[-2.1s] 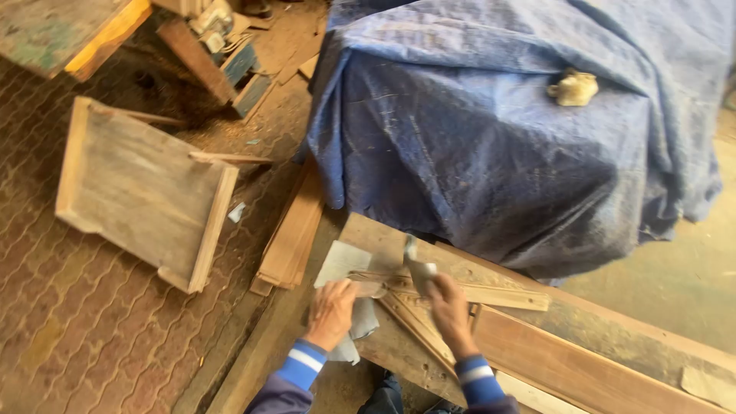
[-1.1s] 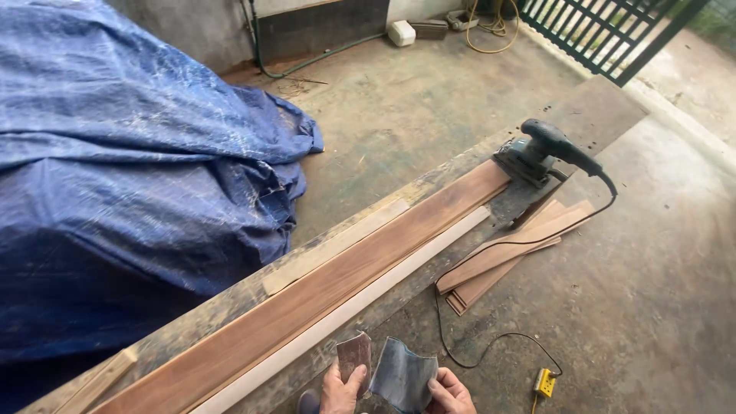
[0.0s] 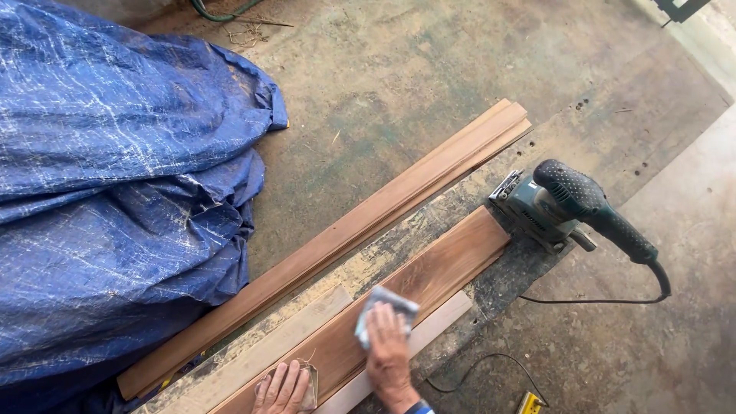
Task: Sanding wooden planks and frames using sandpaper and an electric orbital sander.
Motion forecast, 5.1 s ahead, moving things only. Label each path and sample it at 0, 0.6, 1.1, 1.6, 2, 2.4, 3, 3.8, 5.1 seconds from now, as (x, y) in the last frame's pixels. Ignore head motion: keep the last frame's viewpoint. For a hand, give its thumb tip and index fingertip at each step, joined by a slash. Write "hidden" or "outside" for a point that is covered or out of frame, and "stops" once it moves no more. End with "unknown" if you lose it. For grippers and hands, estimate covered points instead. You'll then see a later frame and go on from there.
brown folded sandpaper: (301, 388) (291, 388) (288, 389) (285, 392) (292, 391) (292, 393) (288, 395) (274, 400) (452, 263)
grey-blue sandpaper sheet: (385, 316) (385, 338) (399, 335) (360, 348) (385, 302) (498, 240) (409, 323) (463, 263) (537, 274)
left hand: (310, 397)/(303, 369) (299, 391)/(301, 380) (290, 394)/(296, 378) (291, 399)/(295, 382) (300, 413)/(303, 380) outside/(303, 382) outside/(302, 381) outside/(312, 389) (449, 282)/(466, 258)
right hand: (374, 336)/(369, 313) (382, 342)/(380, 323) (398, 343)/(393, 326) (365, 349)/(355, 334) (391, 307)/(385, 288) (480, 241)/(483, 232) (413, 327)/(408, 309) (447, 283)/(442, 263) (528, 290)/(531, 274)

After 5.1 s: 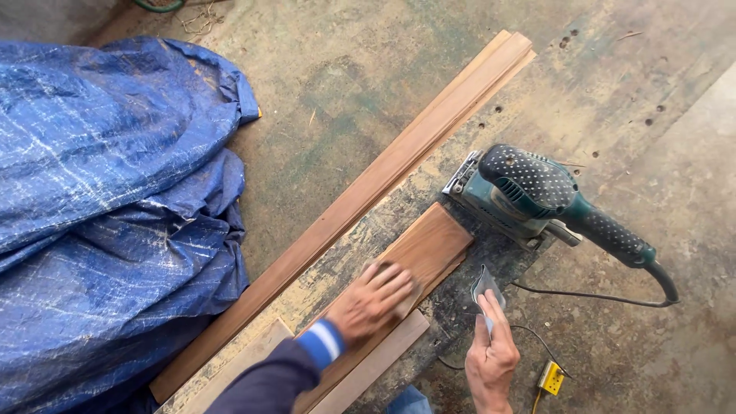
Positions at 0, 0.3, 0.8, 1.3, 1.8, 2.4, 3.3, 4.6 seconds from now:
brown folded sandpaper: (396, 287) (401, 280) (422, 262) (411, 273) (290, 386) (287, 391) stops
grey-blue sandpaper sheet: (488, 296) (501, 321) (512, 340) (502, 335) (347, 340) (357, 331) (342, 366) (434, 227)
left hand: (393, 309)/(410, 280) (402, 300)/(417, 270) (423, 283)/(437, 257) (411, 296)/(425, 267) (281, 410)/(299, 385) outside/(299, 389) outside/(295, 387) (283, 409)/(294, 389)
right hand: (478, 316)/(481, 297) (503, 338)/(505, 318) (514, 357)/(516, 339) (503, 349)/(505, 331) (347, 355)/(342, 332) (364, 331)/(355, 314) (345, 370)/(340, 352) (401, 245)/(404, 235)

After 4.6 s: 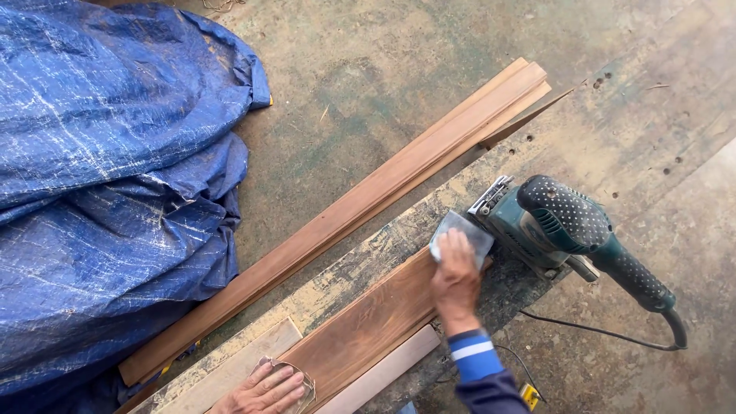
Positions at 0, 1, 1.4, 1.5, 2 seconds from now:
brown folded sandpaper: (289, 384) (401, 291) (365, 328) (420, 281) (386, 310)
grey-blue sandpaper sheet: (461, 240) (458, 280) (494, 325) (496, 333) (496, 358)
left hand: (286, 407)/(299, 388) (390, 322)/(402, 292) (375, 347)/(386, 314) (420, 301)/(433, 273) (392, 330)/(408, 299)
right hand: (425, 255)/(430, 244) (442, 293)/(439, 273) (488, 347)/(488, 328) (496, 353)/(497, 335) (501, 375)/(501, 358)

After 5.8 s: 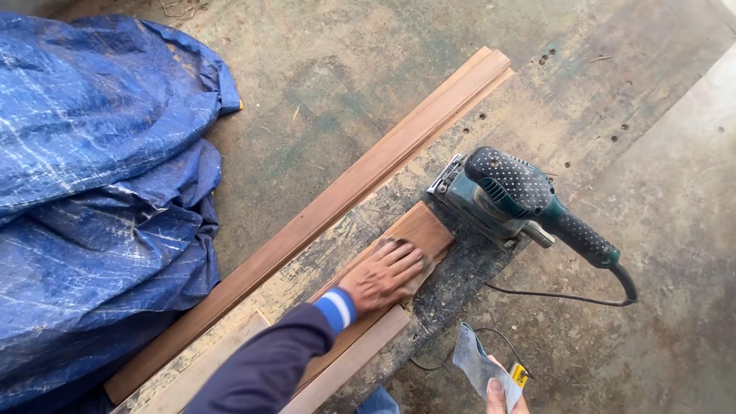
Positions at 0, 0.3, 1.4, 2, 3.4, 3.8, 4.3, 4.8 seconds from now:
brown folded sandpaper: (405, 263) (351, 324) (428, 238) (414, 265) (255, 395) stops
grey-blue sandpaper sheet: hidden hidden (495, 366) (494, 365) (354, 318) (438, 252) (429, 237) (445, 240)
left hand: (408, 296)/(417, 263) (355, 355)/(367, 322) (431, 273)/(437, 239) (420, 296)/(422, 263) outside/(263, 389) outside/(264, 388) outside/(264, 390) outside/(263, 395)

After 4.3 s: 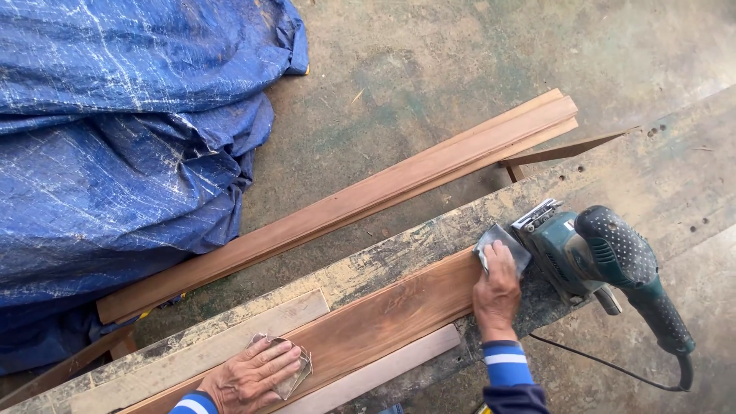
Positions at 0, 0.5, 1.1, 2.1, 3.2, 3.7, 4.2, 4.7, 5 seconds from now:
brown folded sandpaper: (285, 365) (286, 367) (289, 361) (363, 330) (382, 321) (370, 328) (410, 286) (419, 273) (409, 292)
grey-blue sandpaper sheet: (501, 253) (518, 261) (430, 308) (431, 342) (435, 343) (436, 345) (436, 344) (445, 343) (478, 379)
left hand: (278, 393)/(296, 359) (281, 396)/(294, 364) (282, 396)/(301, 358) (362, 364)/(371, 330) (380, 351)/(392, 317) (371, 357)/(382, 325) (416, 316)/(422, 282) (424, 303)/(431, 271) (422, 321)/(435, 288)
right hand: (478, 262)/(480, 248) (483, 273)/(487, 257) (415, 325)/(415, 303) (410, 351)/(416, 332) (421, 361)/(426, 335) (422, 362)/(427, 337) (427, 369)/(429, 338) (438, 365)/(442, 341) (478, 391)/(481, 375)

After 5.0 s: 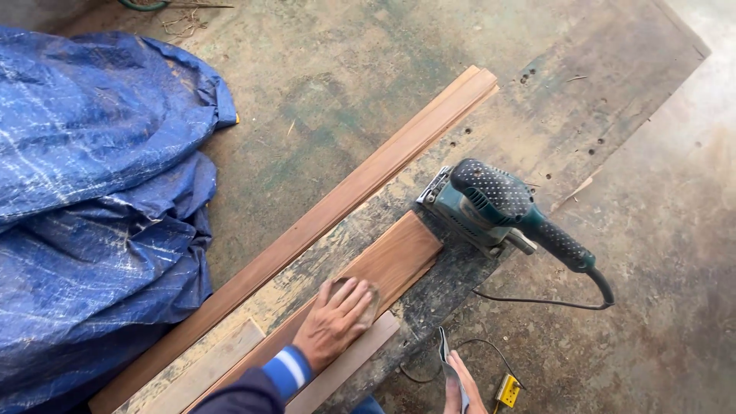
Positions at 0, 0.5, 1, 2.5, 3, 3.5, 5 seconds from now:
brown folded sandpaper: (353, 299) (400, 270) (414, 251) (414, 225) (406, 223) outside outside
grey-blue sandpaper sheet: (450, 362) (470, 366) (476, 369) (474, 365) hidden hidden outside
left hand: (372, 323)/(376, 288) (414, 290)/(418, 260) (429, 275)/(431, 245) (428, 246)/(424, 218) (424, 244)/(417, 215) outside outside
right hand: (451, 374)/(452, 357) (470, 377)/(471, 359) (481, 381)/(479, 362) (478, 377)/(474, 358) unknown

